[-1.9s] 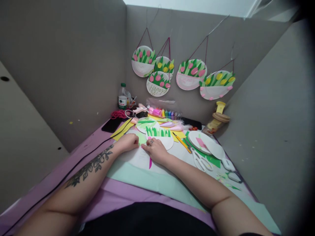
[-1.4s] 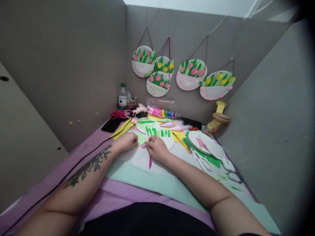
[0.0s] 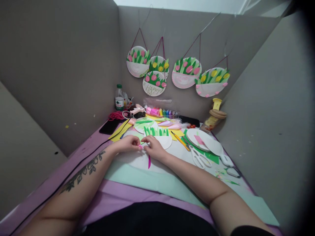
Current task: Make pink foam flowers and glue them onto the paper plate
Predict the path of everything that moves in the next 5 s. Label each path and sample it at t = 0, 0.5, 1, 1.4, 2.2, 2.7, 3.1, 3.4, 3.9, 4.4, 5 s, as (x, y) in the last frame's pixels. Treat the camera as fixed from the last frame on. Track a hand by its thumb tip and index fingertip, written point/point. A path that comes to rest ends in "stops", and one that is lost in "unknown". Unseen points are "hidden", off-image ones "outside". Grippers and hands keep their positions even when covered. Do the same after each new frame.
small pink foam flower: (141, 147) (143, 140) (145, 140) (145, 140) (142, 136) (143, 138) (144, 139) (145, 139) (145, 141) stops
magenta plastic sculpting knife: (149, 161) (149, 161) (149, 161) (149, 161) (150, 159) (153, 136) (158, 135) stops
left hand: (142, 149)/(138, 148) (145, 142)/(142, 143) (147, 141)/(147, 140) (147, 140)/(147, 137) (144, 137)/(143, 134) (144, 138)/(144, 135) (146, 140)/(145, 136) (147, 141)/(146, 137) (147, 141)/(147, 133) (149, 143)/(149, 135) (149, 141)/(148, 139)
right hand: (145, 147)/(141, 143) (144, 141)/(145, 143) (148, 140)/(145, 137) (147, 140)/(144, 136) (151, 156)/(149, 157) (156, 138)/(154, 137) (156, 136)/(157, 136) (155, 135)/(155, 135) (155, 135)/(153, 135) (154, 135)/(154, 134) (154, 137)/(153, 138)

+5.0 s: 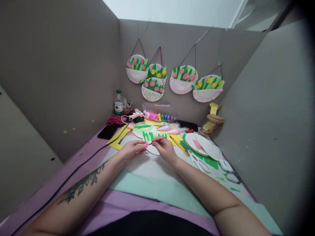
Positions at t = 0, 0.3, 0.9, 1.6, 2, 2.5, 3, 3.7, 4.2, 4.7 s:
magenta plastic sculpting knife: (156, 140) (155, 141) (155, 142) (157, 139) (155, 141) (154, 146) (154, 146) (154, 146) (154, 147) (156, 144)

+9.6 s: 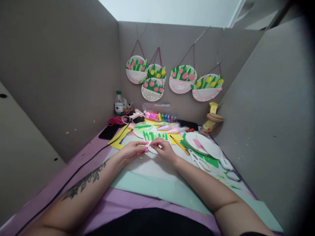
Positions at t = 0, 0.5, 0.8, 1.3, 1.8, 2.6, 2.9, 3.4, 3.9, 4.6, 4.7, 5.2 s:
magenta plastic sculpting knife: (155, 145) (157, 139) (156, 140) (155, 145) (155, 145) (155, 145) (157, 139) (156, 144) (155, 145) (155, 145) (155, 145) (162, 137)
right hand: (152, 145)/(150, 146) (155, 141)/(154, 141) (154, 142)/(153, 143) (152, 145)/(150, 146) (152, 145)/(150, 146) (152, 145)/(150, 146) (155, 141)/(154, 142) (153, 144)/(151, 145) (152, 146)/(150, 147) (152, 145)/(150, 147) (152, 145)/(150, 147) (158, 138)/(157, 139)

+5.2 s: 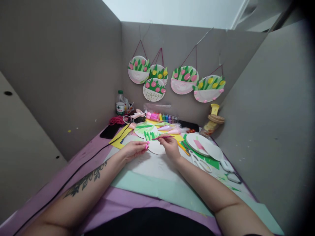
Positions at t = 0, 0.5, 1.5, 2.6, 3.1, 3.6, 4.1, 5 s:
small pink foam flower: (147, 147) (146, 146) (130, 135) (131, 135) (132, 135) (136, 137) (142, 141) (146, 147)
magenta plastic sculpting knife: (162, 137) (162, 137) (140, 158) stops
thin pink pointed sculpting tool: hidden hidden hidden hidden hidden (182, 112) (166, 134) (155, 143)
left hand: (148, 147)/(148, 145) (147, 148)/(147, 144) (130, 134)/(130, 132) (129, 136)/(131, 132) (130, 136)/(131, 133) (136, 138)/(137, 135) (142, 142)/(143, 139) (147, 147)/(148, 144)
right hand: (159, 138)/(158, 139) (159, 138)/(158, 139) (145, 141)/(143, 139) unknown

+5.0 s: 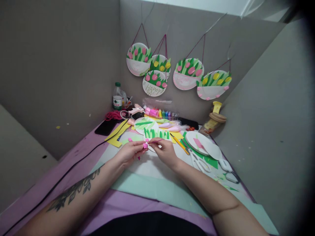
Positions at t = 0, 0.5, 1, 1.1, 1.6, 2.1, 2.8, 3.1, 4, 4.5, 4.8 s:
thin pink pointed sculpting tool: (155, 142) (155, 144) (154, 145) (154, 145) (154, 145) (174, 124) hidden hidden hidden hidden hidden
left hand: (147, 146)/(148, 143) (147, 147)/(148, 144) (148, 147)/(148, 144) (148, 147)/(148, 144) (148, 147)/(148, 144) (144, 145)/(146, 142) (143, 143)/(143, 139) (143, 141)/(138, 134) (146, 143)/(143, 140) (147, 143)/(144, 146) (147, 143)/(144, 146)
right hand: (151, 143)/(148, 144) (150, 145)/(147, 146) (150, 145)/(146, 146) (150, 145)/(146, 146) (149, 146)/(146, 146) (169, 126)/(167, 126) (157, 116)/(156, 115) (149, 129)/(147, 128) (148, 144)/(146, 141) stops

